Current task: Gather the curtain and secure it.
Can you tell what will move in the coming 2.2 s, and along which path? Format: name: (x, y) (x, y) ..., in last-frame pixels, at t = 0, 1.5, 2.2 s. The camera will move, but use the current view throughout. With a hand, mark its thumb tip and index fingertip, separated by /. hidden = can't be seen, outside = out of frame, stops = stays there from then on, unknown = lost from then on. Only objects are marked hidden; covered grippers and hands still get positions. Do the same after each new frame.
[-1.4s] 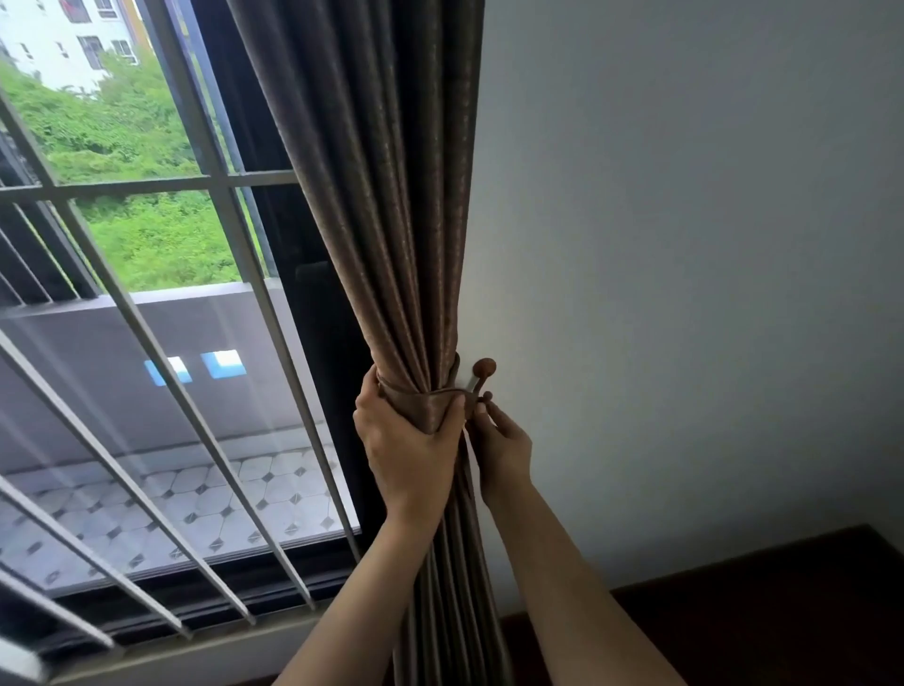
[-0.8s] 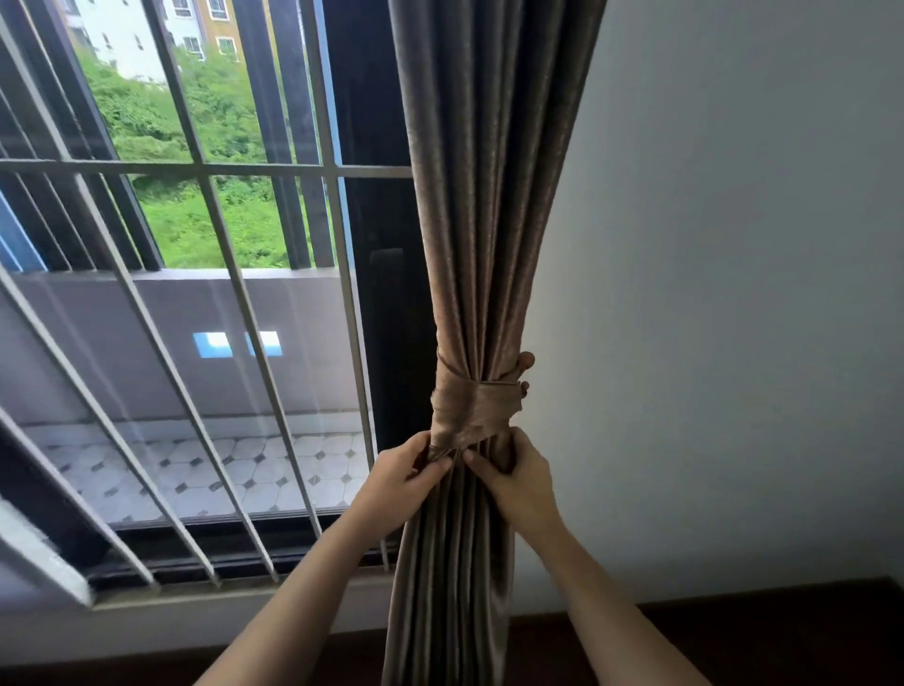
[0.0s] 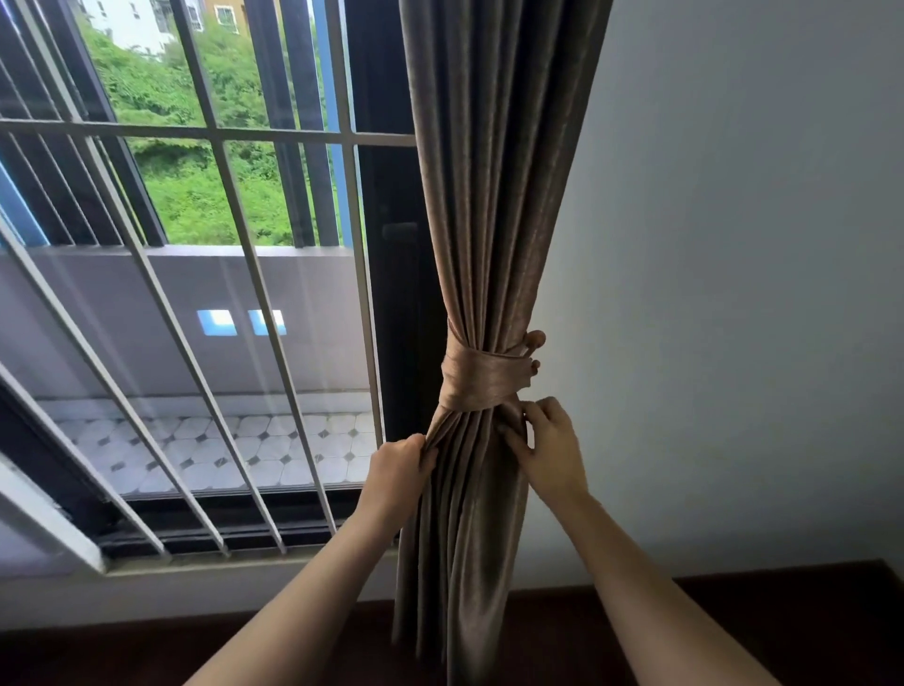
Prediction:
brown pleated curtain: (490, 283) (501, 286) (477, 258)
brown fabric tieback: (483, 378) (488, 380) (461, 372)
left hand: (432, 446)/(421, 461) (460, 327)/(460, 330) (133, 245)/(141, 224)
right hand: (503, 429)/(511, 416) (524, 361)/(531, 349) (174, 317)/(180, 282)

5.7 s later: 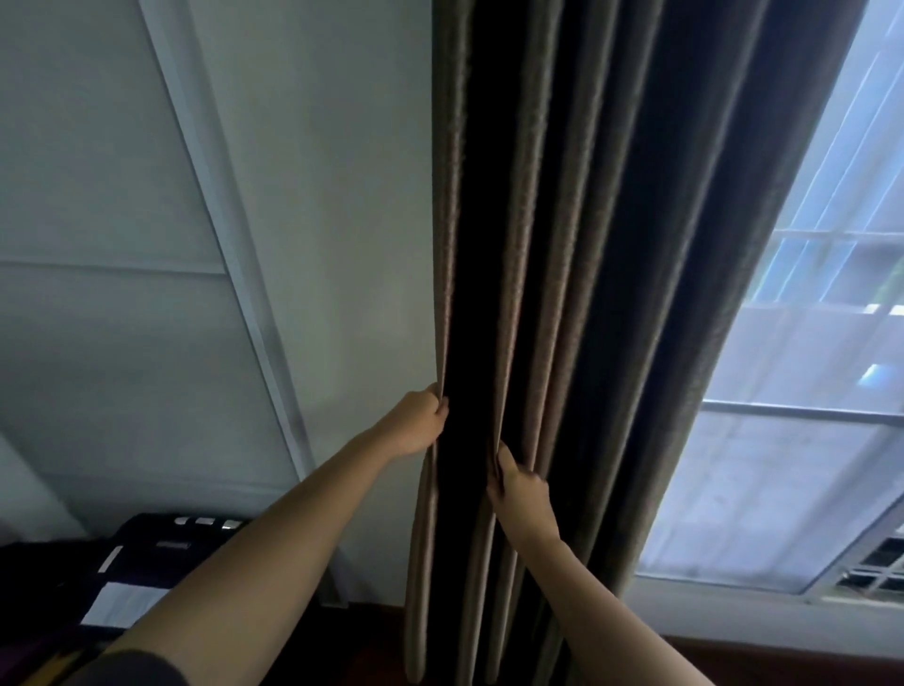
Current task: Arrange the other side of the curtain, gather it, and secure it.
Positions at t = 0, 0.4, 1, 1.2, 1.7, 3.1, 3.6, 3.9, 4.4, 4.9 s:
brown pleated curtain: (579, 311) (584, 328) (580, 331) (582, 323) (586, 328) (593, 326) (578, 322) (580, 318) (580, 322) (591, 326)
left hand: (448, 397)/(446, 405) (470, 417)/(475, 423) (459, 395)/(445, 406) (461, 395)/(450, 415) (493, 414)/(469, 437) (516, 425)/(512, 439) (491, 413)/(489, 422) (493, 414)/(492, 428) (521, 420)/(519, 434) (546, 412)/(538, 433)
right hand: (489, 472)/(490, 431) (476, 492)/(474, 447) (502, 419)/(538, 384) (495, 447)/(502, 416) (475, 482)/(469, 443) (500, 490)/(495, 453) (577, 381)/(620, 342) (582, 378)/(596, 346) (514, 493)/(504, 451) (527, 501)/(527, 436)

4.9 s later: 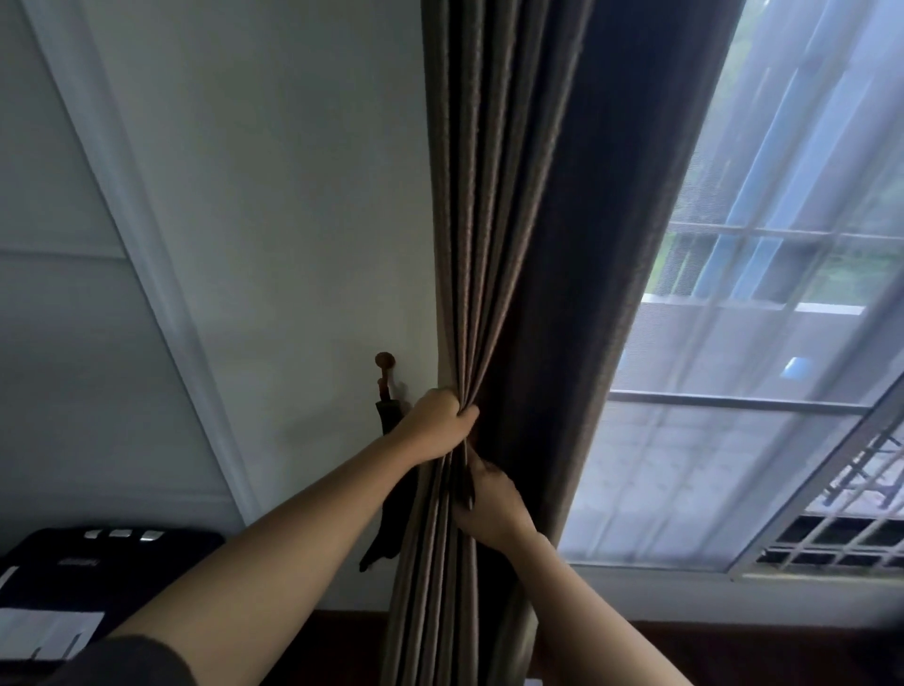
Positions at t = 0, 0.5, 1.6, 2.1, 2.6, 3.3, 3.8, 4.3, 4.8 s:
brown pleated curtain: (523, 318) (501, 312) (480, 309) (479, 309) (486, 307) (487, 309) (497, 307) (473, 307) (325, 297)
brown fabric tieback: (394, 502) (394, 502) (394, 502) (394, 502) (394, 502) (394, 502) (394, 502) (394, 502) (398, 446)
left hand: (474, 406)/(465, 427) (471, 409)/(465, 432) (469, 412)/(468, 421) (453, 436)/(471, 412) (468, 401)/(473, 392) (469, 414)/(471, 403) (523, 431)/(479, 372) (493, 408)/(481, 396) (363, 397)/(353, 380)
right hand: (456, 497)/(458, 431) (546, 402)/(549, 364) (478, 472)/(477, 430) (502, 424)/(491, 407) (492, 432)/(483, 416) (434, 476)/(453, 437) (433, 488)/(439, 445) (419, 495)/(415, 451) (401, 454)/(404, 432)

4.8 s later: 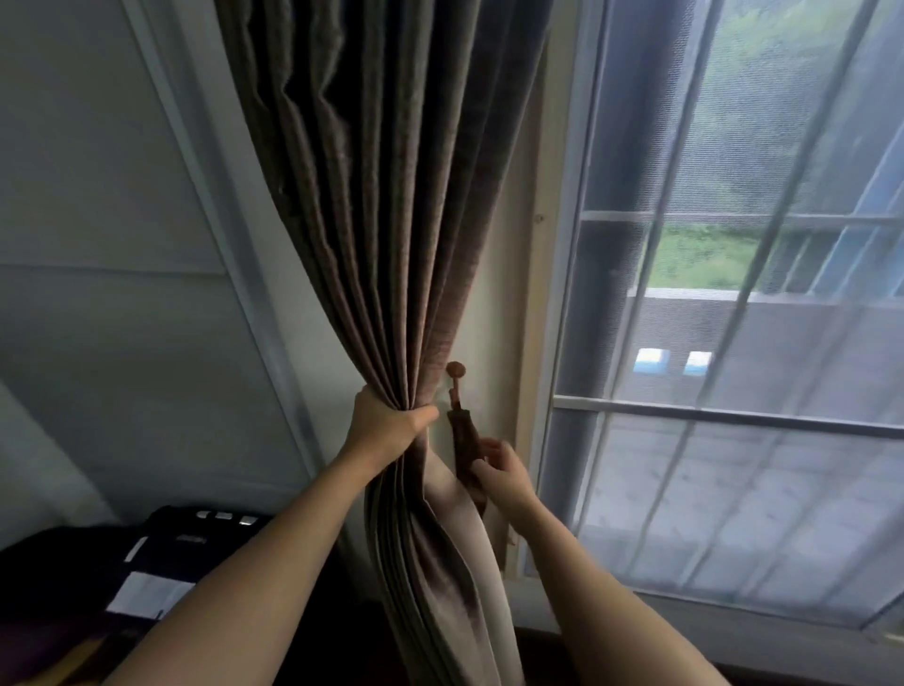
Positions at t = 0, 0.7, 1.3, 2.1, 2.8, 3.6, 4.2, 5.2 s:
brown pleated curtain: (398, 311) (397, 318) (540, 319) (545, 308) (546, 308) (561, 311) (551, 322) (544, 336)
brown fabric tieback: (469, 460) (453, 472) (602, 501) (590, 444) (567, 439) (546, 423) (522, 449) (541, 456)
left hand: (434, 411)/(424, 394) (430, 411)/(414, 406) (558, 423)/(543, 404) (570, 372)/(540, 371) (578, 376)/(561, 390) (599, 377)/(562, 379) (502, 423)/(517, 407) (532, 446)/(554, 452)
right hand: (471, 468)/(474, 445) (456, 442)/(464, 457) (569, 468)/(590, 482) (570, 442)/(563, 446) (524, 452)/(531, 438) (516, 419)/(548, 414) (530, 439)/(548, 428) (542, 441)/(536, 444)

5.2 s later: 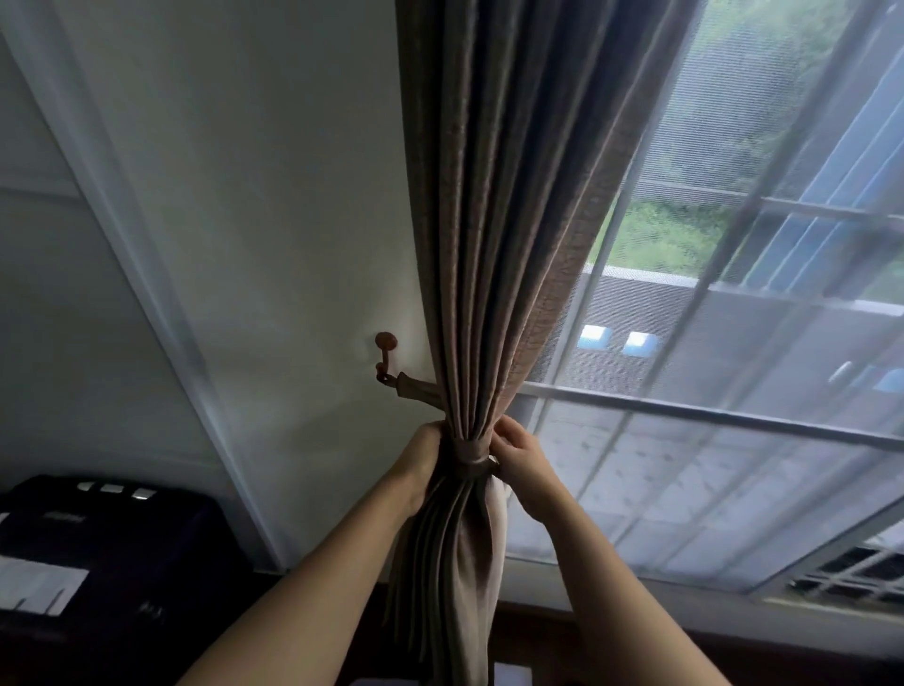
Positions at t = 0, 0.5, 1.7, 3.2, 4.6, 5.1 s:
brown pleated curtain: (487, 311) (469, 315) (480, 302) (470, 288) (512, 304) (509, 308)
brown fabric tieback: (470, 453) (453, 459) (480, 466) (457, 467) (387, 458) (420, 437)
left hand: (463, 435)/(487, 444) (444, 436)/(470, 442) (451, 434)/(466, 440) (472, 459)/(452, 472) (355, 433)/(357, 432) (376, 358)/(373, 356)
right hand: (475, 428)/(469, 430) (472, 457)/(461, 445) (488, 421)/(482, 434) (446, 389)/(503, 338) (457, 417)/(491, 387) (457, 421)/(484, 395)

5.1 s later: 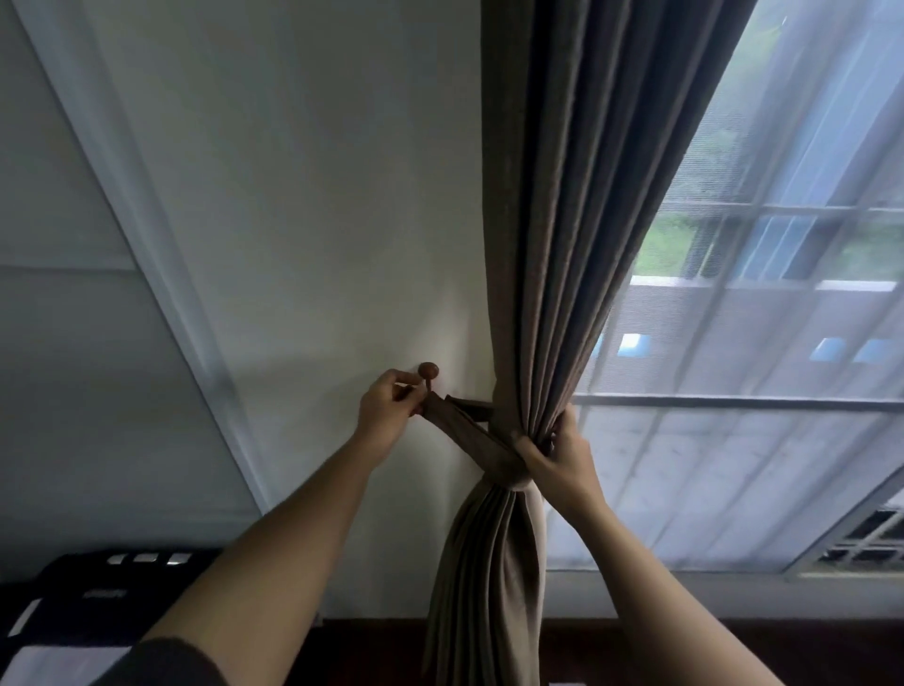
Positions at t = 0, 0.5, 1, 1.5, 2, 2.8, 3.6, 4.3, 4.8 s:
brown pleated curtain: (541, 325) (539, 331) (526, 339) (514, 359) (495, 363) (507, 368) (494, 368) (470, 370) (478, 352)
brown fabric tieback: (492, 455) (499, 462) (518, 462) (518, 462) (518, 462) (518, 462) (518, 462) (518, 462) (496, 452)
left hand: (424, 388)/(420, 387) (438, 393)/(434, 406) (485, 523)/(484, 475) (525, 531)/(513, 547) (499, 519)/(479, 499) (495, 502)/(480, 518) (516, 469)/(473, 476) (500, 474)/(458, 473) (458, 452)/(457, 427)
right hand: (517, 436)/(537, 409) (516, 435)/(534, 409) (526, 517)/(550, 469) (539, 491)/(525, 488) (521, 504)/(518, 470) (524, 539)/(516, 515) (494, 579)/(495, 502) (486, 540)/(481, 496) (509, 444)/(508, 412)

